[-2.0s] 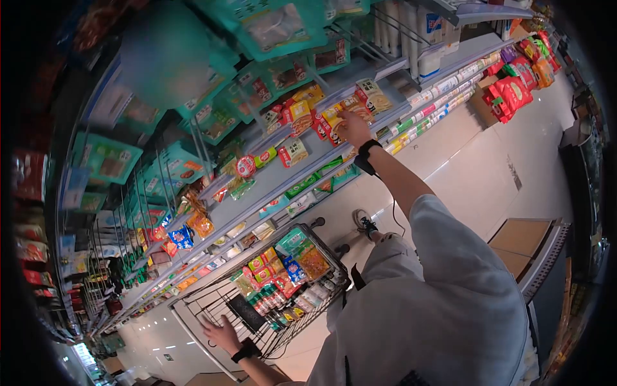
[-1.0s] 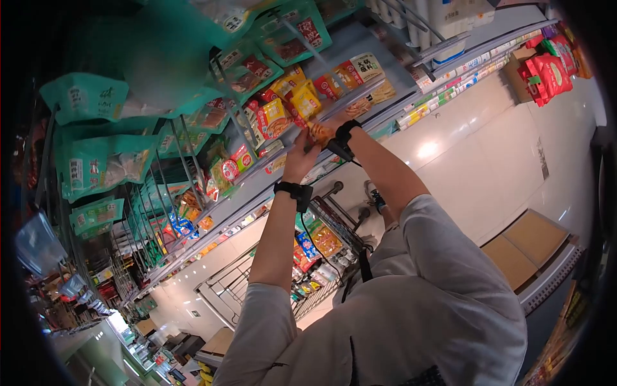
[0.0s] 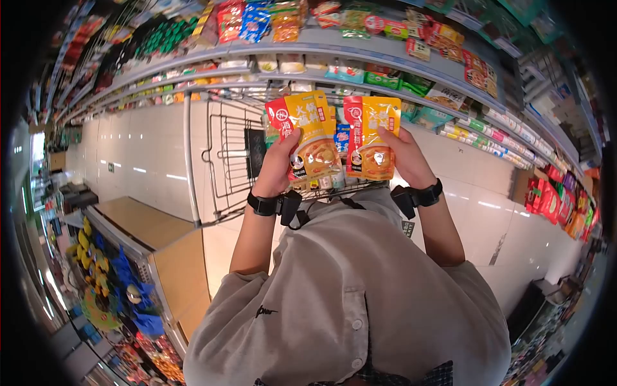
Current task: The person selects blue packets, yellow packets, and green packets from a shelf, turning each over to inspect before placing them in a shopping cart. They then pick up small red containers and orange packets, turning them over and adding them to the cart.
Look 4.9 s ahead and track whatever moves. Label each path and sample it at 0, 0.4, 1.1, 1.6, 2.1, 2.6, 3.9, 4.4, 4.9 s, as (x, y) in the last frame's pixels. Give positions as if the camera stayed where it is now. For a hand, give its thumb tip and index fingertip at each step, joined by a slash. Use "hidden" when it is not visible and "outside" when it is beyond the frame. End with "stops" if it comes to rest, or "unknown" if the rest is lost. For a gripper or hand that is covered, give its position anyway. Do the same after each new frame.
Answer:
red and yellow hot pot sauce packet: (303, 137) (246, 169) (248, 177) (258, 188) (259, 198) (255, 198) (288, 185) (282, 177) (316, 181)
red and yellow hot pot sauce packet: (371, 137) (318, 146) (312, 160) (307, 175) (315, 190) (330, 172) (301, 171) (301, 194) (334, 187)
left hand: (298, 130)/(309, 127) (241, 172)/(250, 156) (213, 177)/(248, 156) (248, 195)/(257, 178) (253, 206)/(261, 187) (247, 202)/(252, 183) (286, 188)/(289, 164) (279, 173)/(299, 163) (303, 167)/(321, 154)
right hand: (380, 130)/(373, 124) (323, 160)/(320, 138) (325, 155)/(308, 150) (312, 178)/(309, 167) (317, 180)/(316, 168) (333, 173)/(335, 157) (299, 204)/(296, 170) (287, 194)/(294, 160) (322, 190)/(329, 161)

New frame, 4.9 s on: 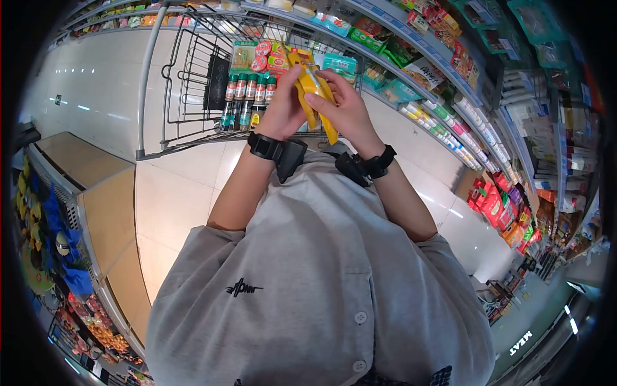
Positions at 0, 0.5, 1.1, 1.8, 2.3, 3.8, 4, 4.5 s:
red and yellow hot pot sauce packet: (302, 89) (349, 99) (331, 88) (315, 78) (280, 89) (328, 105) (292, 96) (318, 99)
red and yellow hot pot sauce packet: (320, 100) (382, 97) (411, 92) (307, 107) (328, 71) (348, 86) (324, 102) (344, 83)
left hand: (295, 66)/(314, 64) (363, 67)/(376, 71) (386, 85)/(387, 82) (280, 103)/(292, 93) (282, 86)/(280, 76) (325, 100)/(331, 97) (293, 92)/(295, 91) (315, 88)/(308, 73)
right hand: (310, 98)/(319, 76) (390, 94)/(388, 72) (420, 90)/(404, 80) (315, 100)/(300, 99) (343, 69)/(329, 63) (356, 91)/(327, 89) (340, 91)/(317, 89) (347, 82)/(323, 80)

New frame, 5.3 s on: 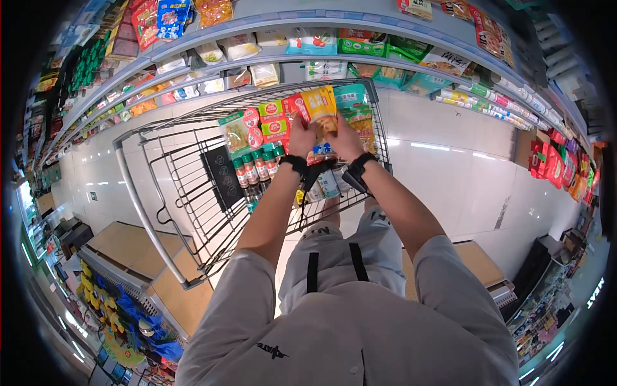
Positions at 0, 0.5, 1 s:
left hand: (315, 123)/(307, 117) (310, 151)/(311, 147) (349, 154)/(351, 147)
right hand: (326, 131)/(336, 118) (359, 198)/(358, 192) (500, 109)/(493, 106)

